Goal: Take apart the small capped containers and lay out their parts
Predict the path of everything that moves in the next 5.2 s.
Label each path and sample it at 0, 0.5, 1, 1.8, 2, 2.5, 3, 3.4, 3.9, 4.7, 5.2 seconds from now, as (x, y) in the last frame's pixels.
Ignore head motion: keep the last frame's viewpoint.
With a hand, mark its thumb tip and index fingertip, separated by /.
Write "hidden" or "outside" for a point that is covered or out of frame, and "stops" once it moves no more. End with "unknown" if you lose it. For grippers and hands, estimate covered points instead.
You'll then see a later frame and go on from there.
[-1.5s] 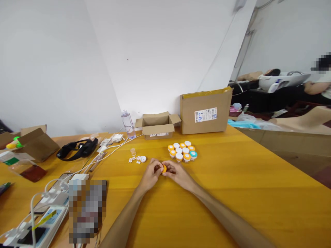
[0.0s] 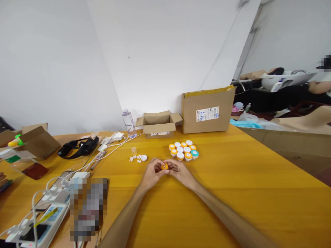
orange cap: (165, 167) (160, 165) (126, 156) (128, 156) (128, 156) (129, 156) (129, 156) (129, 156) hidden hidden hidden
small white insert: hidden (167, 168) (167, 170) (160, 169) (155, 163) (156, 164) (155, 164) (156, 163) (156, 164) (155, 165) (147, 168)
left hand: (169, 170)/(164, 167) (162, 166)/(160, 164) (127, 156)/(125, 155) (129, 158)/(132, 154) (138, 156)/(142, 154) (153, 163)/(157, 166) (152, 164)/(154, 168) (149, 163)/(151, 166) (137, 158)/(139, 160) (136, 163)/(137, 166) (137, 162)/(137, 162)
right hand: (162, 172)/(161, 167) (162, 171)/(163, 165) (162, 171)/(166, 172) (159, 171)/(159, 170) (155, 167)/(153, 162) (155, 166)/(152, 158) (157, 167)/(152, 162) (156, 165)/(153, 164) (156, 166)/(153, 166) (155, 165)/(151, 167) (148, 170)/(145, 169)

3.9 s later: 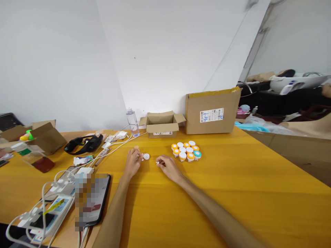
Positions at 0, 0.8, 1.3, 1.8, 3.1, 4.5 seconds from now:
small white insert: (158, 163) (157, 163) (150, 167) (148, 164) (144, 159) (143, 159)
right hand: (158, 164)/(155, 165) (157, 164)/(153, 165) (150, 168)/(147, 167) (148, 165)/(147, 164) (145, 161)/(142, 160) (139, 168)/(140, 167)

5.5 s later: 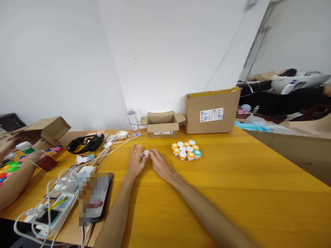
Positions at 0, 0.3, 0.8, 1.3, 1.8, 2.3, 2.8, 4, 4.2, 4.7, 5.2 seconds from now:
white round lid: (146, 153) hidden hidden hidden (141, 148) (141, 148) hidden (140, 149) stops
small container with orange and white cap: (176, 152) (176, 152) (176, 152) hidden hidden hidden hidden (168, 160) (168, 161) stops
left hand: (146, 156)/(144, 148) (150, 156)/(148, 149) (145, 150)/(146, 147) (143, 147)/(144, 144) (142, 147)/(143, 146) (142, 149)/(141, 144) (149, 154)/(151, 149) (165, 164)/(165, 160) (165, 162)/(165, 160) (166, 162)/(166, 162) (164, 159)/(165, 164)
right hand: (154, 160)/(144, 155) (157, 166)/(150, 159) (157, 179)/(153, 171) (168, 153)/(168, 145) (174, 154)/(170, 150) (175, 155)/(171, 151) (171, 159)/(164, 154) (164, 162)/(165, 161) (164, 165)/(164, 162) stops

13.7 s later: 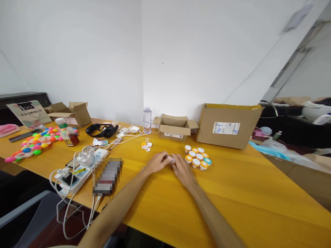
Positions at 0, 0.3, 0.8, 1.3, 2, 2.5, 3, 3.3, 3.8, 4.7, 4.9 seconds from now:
small clear plastic cup: (169, 158) (170, 158) (168, 157) (162, 153) (163, 152) (162, 146) stops
left hand: (171, 159)/(170, 161) (172, 161)/(171, 161) (171, 159)/(169, 158) (163, 155)/(164, 155) (161, 155)/(162, 154) (165, 158)/(167, 156) (167, 157)/(169, 156) (171, 161)/(173, 161) (170, 160)/(172, 163) stops

